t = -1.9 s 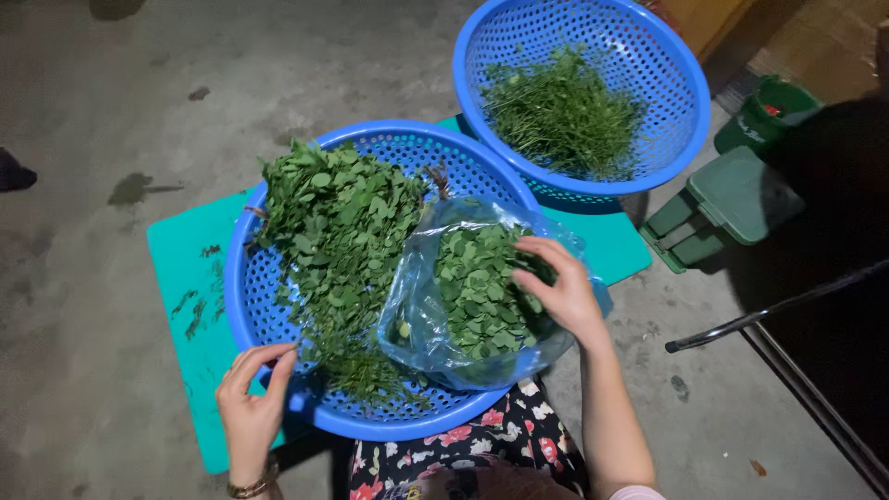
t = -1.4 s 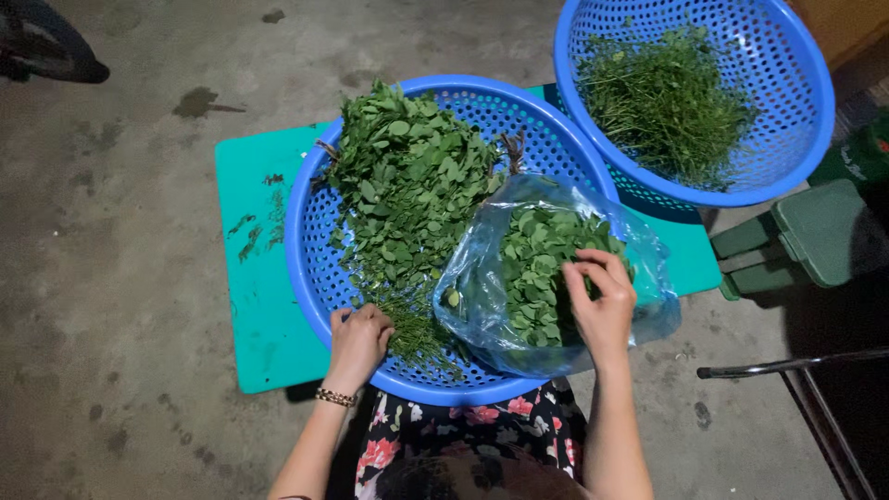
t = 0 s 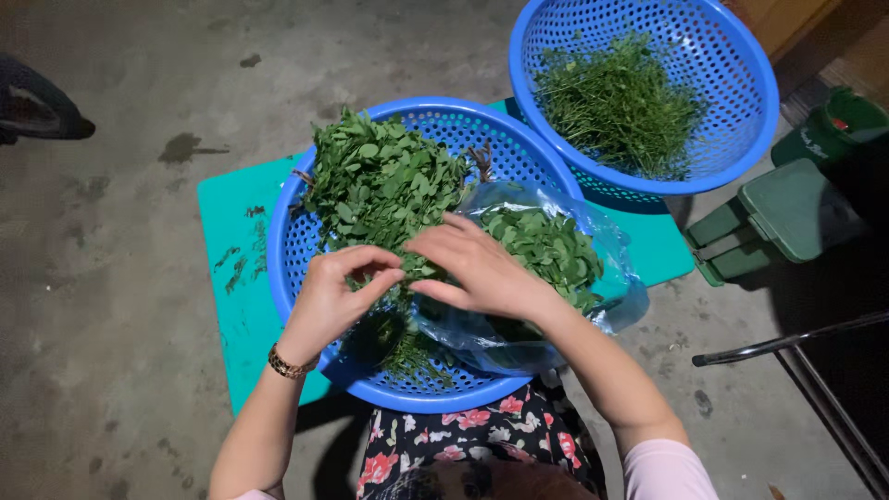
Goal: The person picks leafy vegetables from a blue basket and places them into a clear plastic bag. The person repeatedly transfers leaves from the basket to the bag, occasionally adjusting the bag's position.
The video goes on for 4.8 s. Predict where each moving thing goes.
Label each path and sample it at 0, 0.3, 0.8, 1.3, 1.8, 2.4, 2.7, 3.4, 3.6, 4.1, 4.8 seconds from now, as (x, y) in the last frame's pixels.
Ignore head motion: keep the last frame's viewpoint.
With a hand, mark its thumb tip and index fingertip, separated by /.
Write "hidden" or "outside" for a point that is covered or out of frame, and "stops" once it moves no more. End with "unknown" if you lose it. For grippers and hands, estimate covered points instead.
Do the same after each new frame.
green leafy sprig: (414, 267) (452, 259) (469, 256) (474, 255) (441, 203) (493, 228) (496, 218) (345, 254) (350, 314) hidden hidden
small green leafy stem: hidden hidden hidden hidden hidden hidden hidden hidden hidden (519, 246) (486, 246)
left hand: (396, 276)/(393, 266) (437, 259)/(435, 250) (451, 246)/(449, 241) (457, 252)/(456, 245) (412, 199)/(409, 193) (484, 222)/(482, 216) (483, 223)/(484, 215) (333, 262)/(329, 255) (343, 310)/(339, 301) (522, 268)/(512, 248) (466, 243)/(468, 234)
right hand: (417, 290)/(409, 248) (442, 268)/(443, 278) (488, 266)/(497, 287) (503, 273)/(513, 292) (531, 246)/(526, 263) (501, 237)/(501, 234) (532, 231)/(529, 231) (541, 230)/(544, 229) (536, 226)/(538, 224) (520, 230)/(521, 228) (523, 247)/(530, 228)

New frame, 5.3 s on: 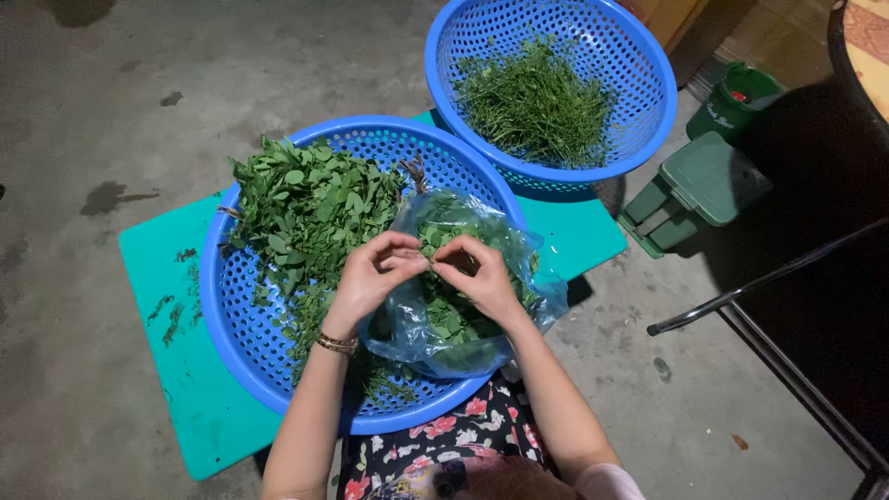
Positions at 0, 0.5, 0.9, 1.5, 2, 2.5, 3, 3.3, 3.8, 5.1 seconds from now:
small green leafy stem: (429, 262) (339, 236) (298, 331) hidden hidden hidden hidden hidden hidden hidden
left hand: (418, 263)/(420, 249) (325, 239)/(323, 233) (286, 337)/(283, 332) (325, 313)/(328, 301) (402, 367)/(385, 323) (422, 365)/(411, 346) (389, 365)/(364, 327) (409, 366)/(376, 320) (329, 316)/(327, 303) (403, 285)/(402, 278)
right hand: (437, 268)/(440, 260) (473, 258)/(474, 253) (446, 287)/(441, 254) (466, 292)/(450, 261) (465, 292)/(447, 262) (453, 291)/(442, 258) (488, 242)/(488, 238) (483, 254)/(479, 242) (457, 286)/(449, 264) (418, 295)/(423, 287)

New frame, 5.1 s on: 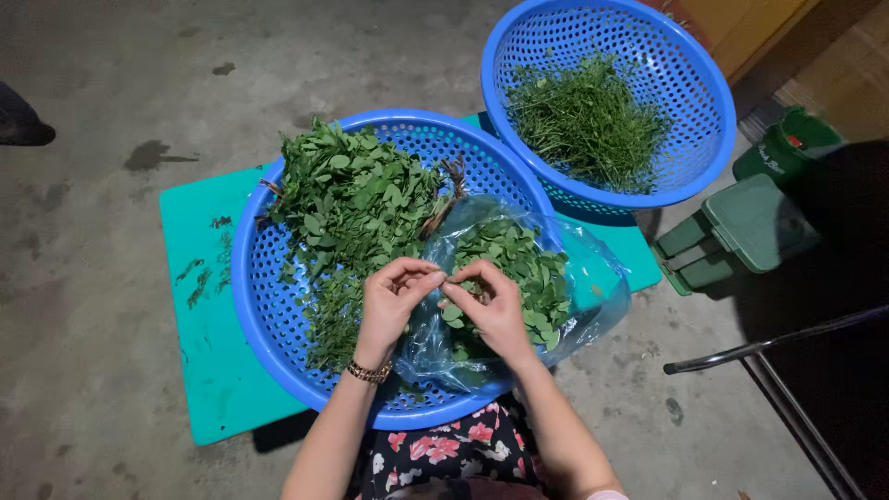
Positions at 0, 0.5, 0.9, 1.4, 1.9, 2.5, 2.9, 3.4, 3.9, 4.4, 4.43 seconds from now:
small green leafy stem: (446, 281) (394, 257) (339, 326) hidden hidden hidden hidden hidden hidden hidden hidden
green leafy sprig: hidden hidden hidden hidden (348, 236) (360, 218) (360, 210) (395, 219) (432, 309) (423, 328) (423, 327)
left hand: (436, 278)/(436, 270) (383, 262)/(380, 255) (335, 328)/(330, 319) (332, 277)/(330, 271) (351, 247)/(340, 237) (350, 224)/(348, 225) (348, 224)/(340, 222) (368, 237)/(367, 227) (411, 334)/(408, 328) stops
right hand: (449, 289)/(455, 282) (500, 288)/(502, 282) (519, 274)/(516, 262) (517, 285)/(520, 265) (506, 294)/(508, 277) (503, 296)/(504, 286) (503, 294)/(504, 285) (499, 286)/(497, 276) (444, 291)/(445, 283) (483, 298)/(486, 292) (486, 295)/(488, 289)

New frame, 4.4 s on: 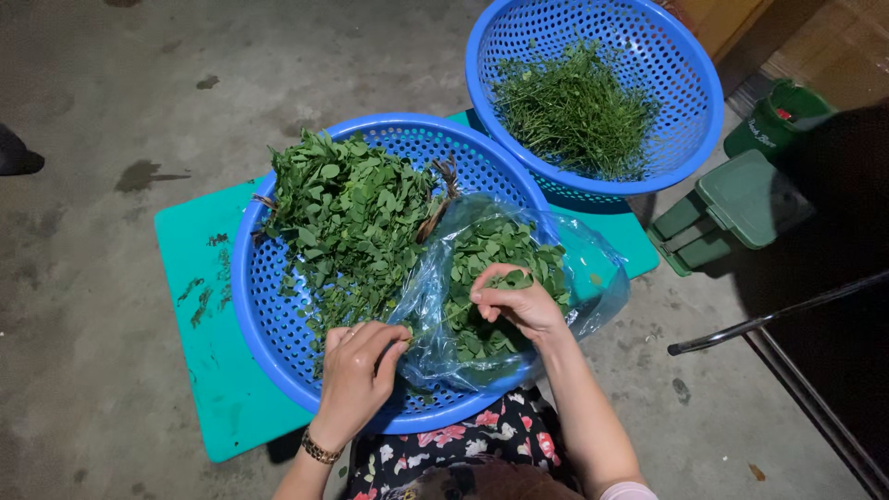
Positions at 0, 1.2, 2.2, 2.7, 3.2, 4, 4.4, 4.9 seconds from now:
green leafy sprig: hidden hidden (407, 263) (444, 310) (330, 326) hidden hidden hidden
green leafy sprig: hidden hidden hidden hidden hidden (358, 279) (355, 265) (429, 317)
left hand: (402, 343)/(402, 336) (312, 356)/(311, 338) (385, 285)/(383, 278) (427, 316)/(427, 315) (317, 332)/(317, 329) (355, 296)/(340, 297) (356, 295)/(351, 289) (419, 330)/(417, 318)
right hand: (479, 293)/(482, 287) (521, 266)/(520, 254) (479, 287)/(478, 273) (461, 327)/(460, 312) (518, 286)/(517, 276) (521, 288)/(527, 283) (502, 290)/(502, 276) (451, 325)/(448, 314)

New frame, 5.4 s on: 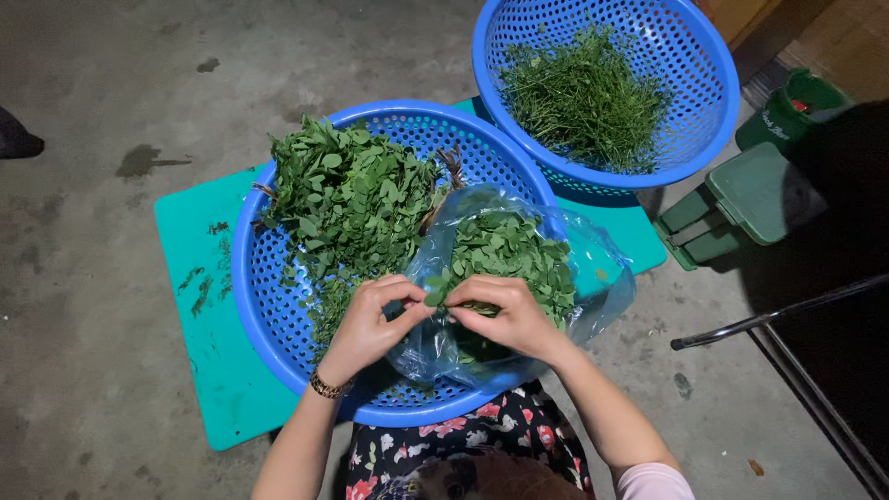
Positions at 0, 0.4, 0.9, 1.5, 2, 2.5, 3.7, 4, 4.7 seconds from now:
green leafy sprig: (439, 290) (449, 302) (431, 288) (454, 288) (321, 321) hidden hidden hidden hidden
green leafy sprig: hidden hidden hidden hidden hidden hidden (331, 271) (401, 267) (420, 320)
left hand: (429, 310)/(424, 304) (430, 319)/(424, 313) (412, 299)/(407, 294) (440, 287)/(436, 285) (318, 335)/(314, 323) (358, 351)/(355, 339) (317, 273)/(319, 271) (378, 295)/(381, 288) (412, 312)/(411, 309)
right hand: (453, 314)/(451, 301) (478, 310)/(480, 309) (510, 277)/(512, 256) (468, 290)/(470, 283) (532, 261)/(529, 247) (525, 275)/(524, 263) (493, 296)/(490, 288) (476, 303)/(474, 268) (483, 283)/(483, 278)

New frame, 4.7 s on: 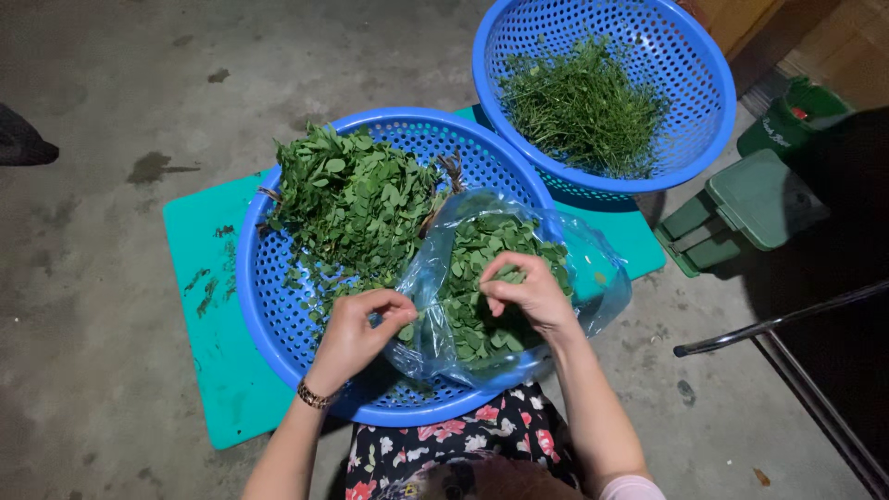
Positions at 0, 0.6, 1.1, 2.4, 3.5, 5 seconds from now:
green leafy sprig: (421, 319) (391, 294) (433, 298) hidden hidden hidden
green leafy sprig: hidden hidden hidden hidden (354, 241) (456, 299)
left hand: (413, 311)/(412, 308) (371, 287)/(373, 277) (421, 286)/(419, 280) (343, 344)/(335, 329) (332, 255)/(329, 246) (443, 302)/(441, 300)
right hand: (483, 284)/(483, 279) (505, 272)/(507, 256) (452, 300)/(450, 294) (521, 275)/(523, 261) (501, 295)/(500, 285) (471, 302)/(469, 293)

